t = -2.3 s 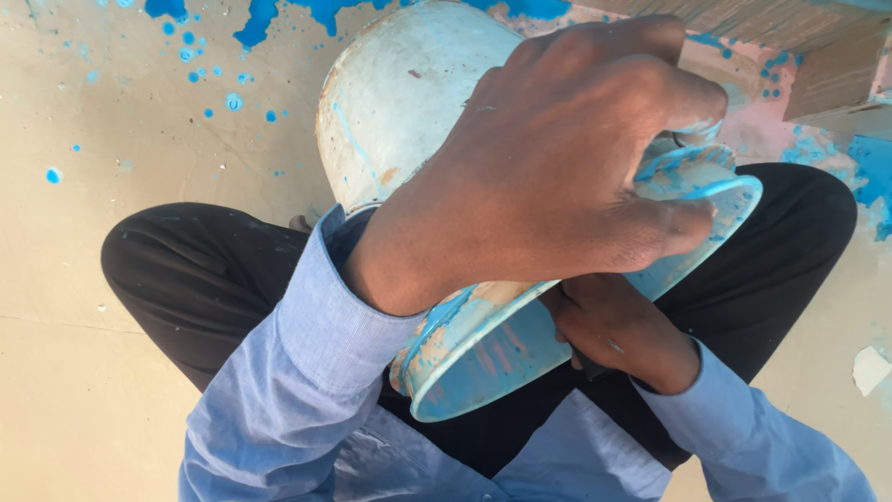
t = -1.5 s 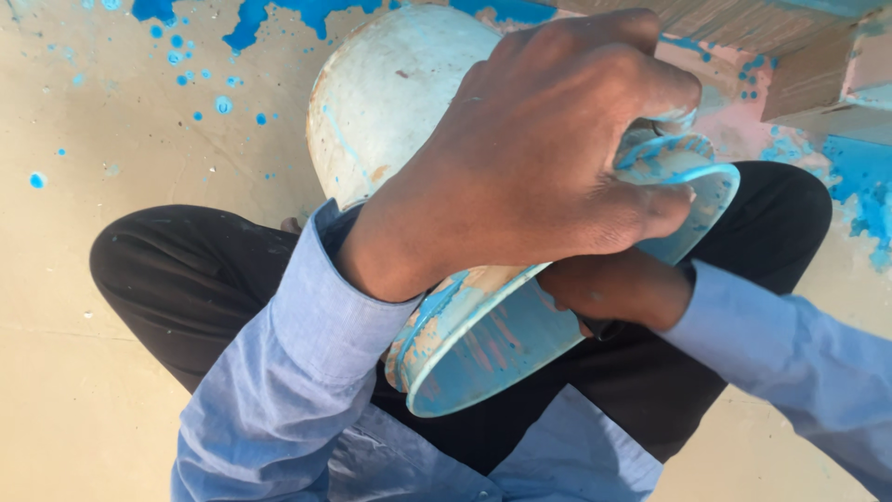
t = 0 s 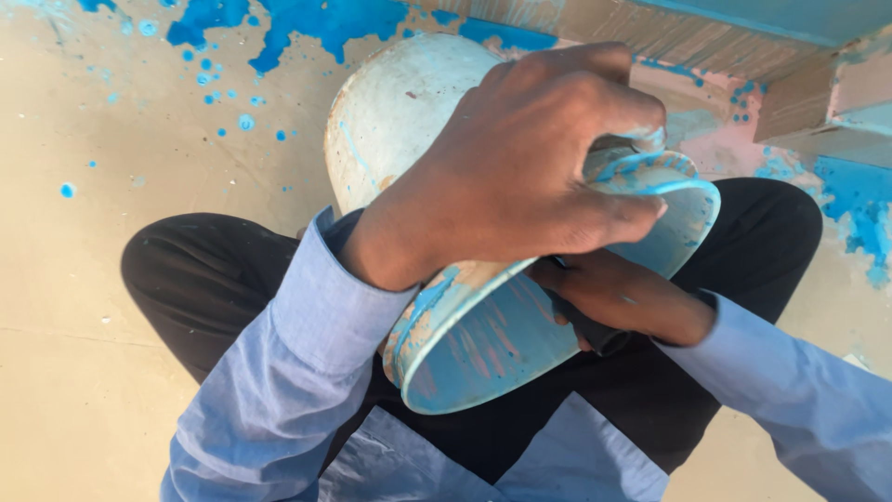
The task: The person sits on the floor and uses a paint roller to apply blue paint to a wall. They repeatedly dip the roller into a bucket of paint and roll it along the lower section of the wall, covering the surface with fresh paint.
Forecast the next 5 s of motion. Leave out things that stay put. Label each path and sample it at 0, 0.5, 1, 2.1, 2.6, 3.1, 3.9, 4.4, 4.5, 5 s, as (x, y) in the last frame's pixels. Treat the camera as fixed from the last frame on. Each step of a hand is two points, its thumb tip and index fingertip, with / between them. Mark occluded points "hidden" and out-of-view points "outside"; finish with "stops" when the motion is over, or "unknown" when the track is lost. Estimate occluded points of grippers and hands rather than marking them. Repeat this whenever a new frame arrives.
white paint-stained bucket: (481, 265) (490, 224) (431, 172) (424, 171) (394, 120) (399, 119) (383, 118) (391, 113) (394, 111) (398, 101)
small paint roller with black handle: (555, 271) (565, 231) (694, 247) (624, 261) (604, 182) (631, 165) (738, 170) (714, 178) (657, 181) (542, 178)
left hand: (640, 214)/(639, 127) (538, 109)/(531, 54) (391, 1)/outside (300, 35)/(325, 27) (223, 12)/(238, 0) outside outside (219, 15)/outside (224, 22)/outside (217, 28)/outside
right hand: (530, 270)/(522, 271) (600, 324)/(617, 250) (702, 357)/(739, 290) (642, 352)/(689, 298) (628, 296)/(636, 270) (794, 261)/(666, 275) (778, 377)/(737, 306) (673, 322)/(768, 252) (643, 314)/(710, 256) (580, 290)/(625, 227)

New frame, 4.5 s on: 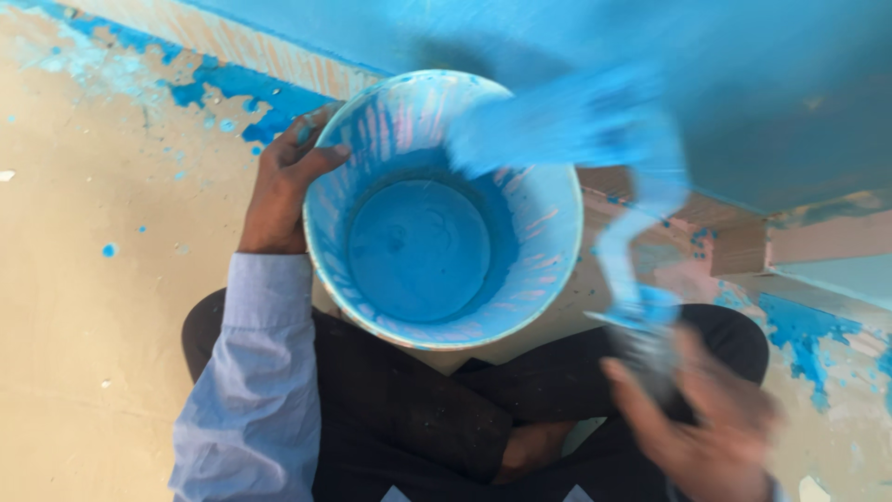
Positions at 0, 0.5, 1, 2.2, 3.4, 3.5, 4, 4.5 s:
white paint-stained bucket: (439, 216) (444, 210) (388, 196) (467, 211) (453, 214) stops
small paint roller with black handle: (622, 279) (546, 271) (558, 257) (570, 271) (612, 244) (620, 243) (663, 242) (654, 216)
left hand: (341, 153)/(343, 110) (341, 159)/(356, 100) (299, 170)/(305, 156) (375, 139)/(364, 99) (421, 175)/(429, 158) (422, 177)/(429, 160) (426, 171)/(432, 151) (631, 329)/(627, 280)
right hand: (617, 368)/(657, 329) (572, 352)/(601, 308) (584, 339)/(609, 286) (567, 343)/(594, 304) (638, 309)/(597, 302) (651, 305)/(606, 306) (687, 302)/(648, 314) (642, 262)/(615, 254)

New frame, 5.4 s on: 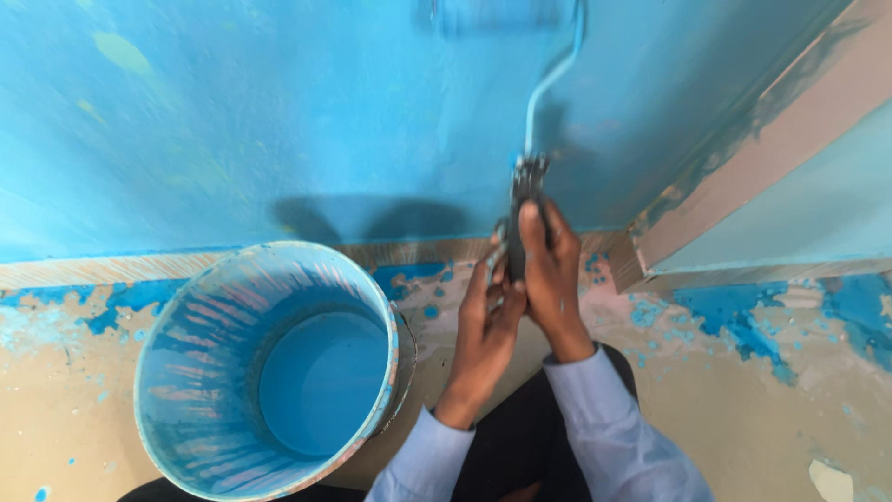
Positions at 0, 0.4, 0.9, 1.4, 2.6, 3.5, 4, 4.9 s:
small paint roller with black handle: (530, 146) (564, 7) (499, 259) (501, 252) (526, 248) (588, 134) (599, 94) (569, 257)
left hand: (520, 286)/(504, 241) (539, 210)/(521, 147) (502, 357)/(490, 329) (500, 360)/(489, 325) (524, 353)/(511, 316) (570, 287)/(566, 239) (575, 258)/(559, 199) (564, 363)/(568, 349)
right hand: (529, 209)/(508, 207) (563, 92)/(530, 120) (501, 304)/(491, 295) (500, 295)/(489, 290) (528, 291)/(513, 291) (589, 191)/(565, 199) (599, 161)/(570, 173) (571, 297)/(554, 301)

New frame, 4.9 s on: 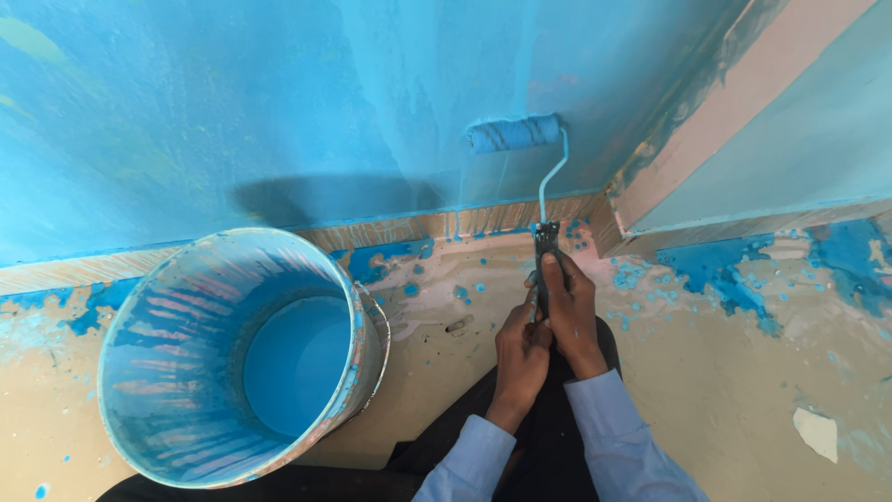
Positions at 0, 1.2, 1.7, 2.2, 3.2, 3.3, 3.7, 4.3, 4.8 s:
small paint roller with black handle: (544, 218) (597, 80) (556, 231) (624, 102) (544, 224) (537, 234) (576, 126) outside (497, 220)
left hand: (547, 326)/(550, 311) (592, 247)/(572, 188) (565, 335)/(561, 325) (611, 249)/(598, 197) (554, 329)/(550, 315) (549, 337)/(547, 332) (568, 264)/(554, 214) (543, 173)/(542, 127) (497, 326)/(505, 308)
right hand: (548, 258)/(533, 265) (601, 147)/(572, 148) (565, 269)/(547, 282) (629, 156)/(603, 175) (551, 264)/(535, 274) (546, 272)/(531, 282) (582, 178)/(559, 196) (557, 39)/(528, 63) (498, 262)/(491, 257)

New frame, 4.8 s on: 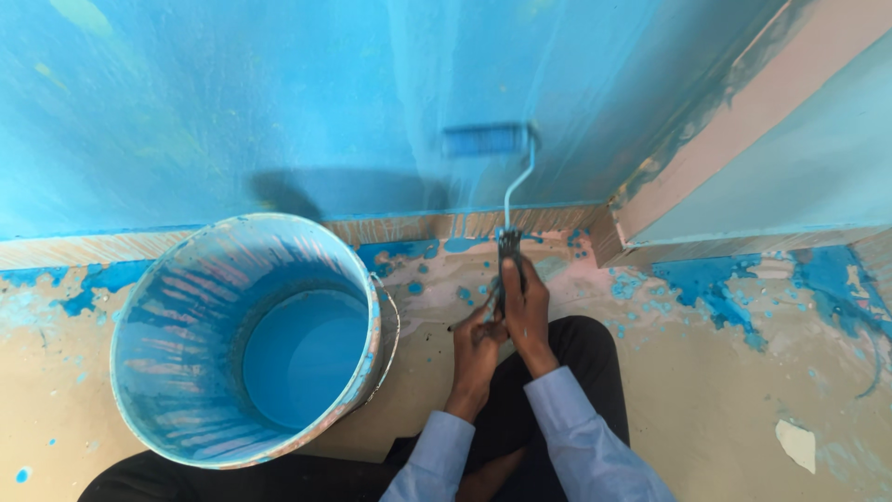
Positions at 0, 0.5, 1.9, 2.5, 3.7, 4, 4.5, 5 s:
small paint roller with black handle: (507, 223) (506, 232) (460, 266) (454, 141) (482, 263) (496, 242) (555, 103) (533, 244)
left hand: (501, 327)/(509, 309) (508, 335)/(511, 318) (465, 355)/(465, 333) (450, 281)/(438, 243) (487, 358)/(478, 335) (498, 347)/(489, 318) (542, 254)/(523, 208) (544, 356)/(530, 318)
right hand: (507, 263)/(499, 259) (507, 272)/(497, 270) (463, 300)/(457, 305) (453, 202)/(443, 207) (489, 299)/(476, 309) (499, 281)/(485, 283) (560, 153)/(530, 175) (542, 282)/(524, 295)

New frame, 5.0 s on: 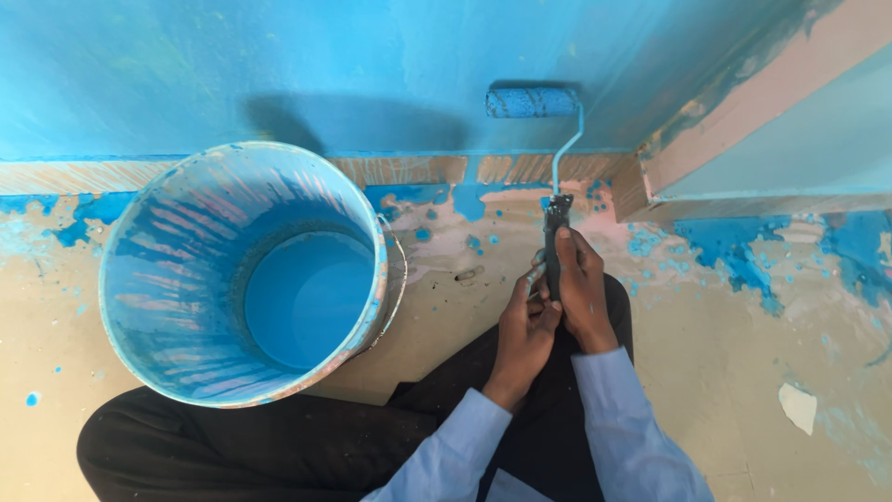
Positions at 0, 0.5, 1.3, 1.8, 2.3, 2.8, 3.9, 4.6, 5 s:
small paint roller with black handle: (556, 188) (576, 149) (593, 200) (609, 171) outside (631, 128) outside (513, 194) outside
left hand: (559, 308)/(546, 268) (565, 288)/(554, 236) (598, 334)/(582, 280) (604, 329)/(594, 261) (743, 236)/(750, 104) (631, 298)/(608, 229) (669, 200)/(658, 76) (525, 323)/(502, 277) (548, 230)/(528, 139)
right hand: (564, 231)/(542, 244) (577, 196)/(554, 214) (600, 234)/(582, 251) (615, 216)/(593, 233) outside/(774, 20) (633, 186)/(608, 196) outside/(667, 8) (513, 234)/(502, 239) (567, 45)/(543, 69)

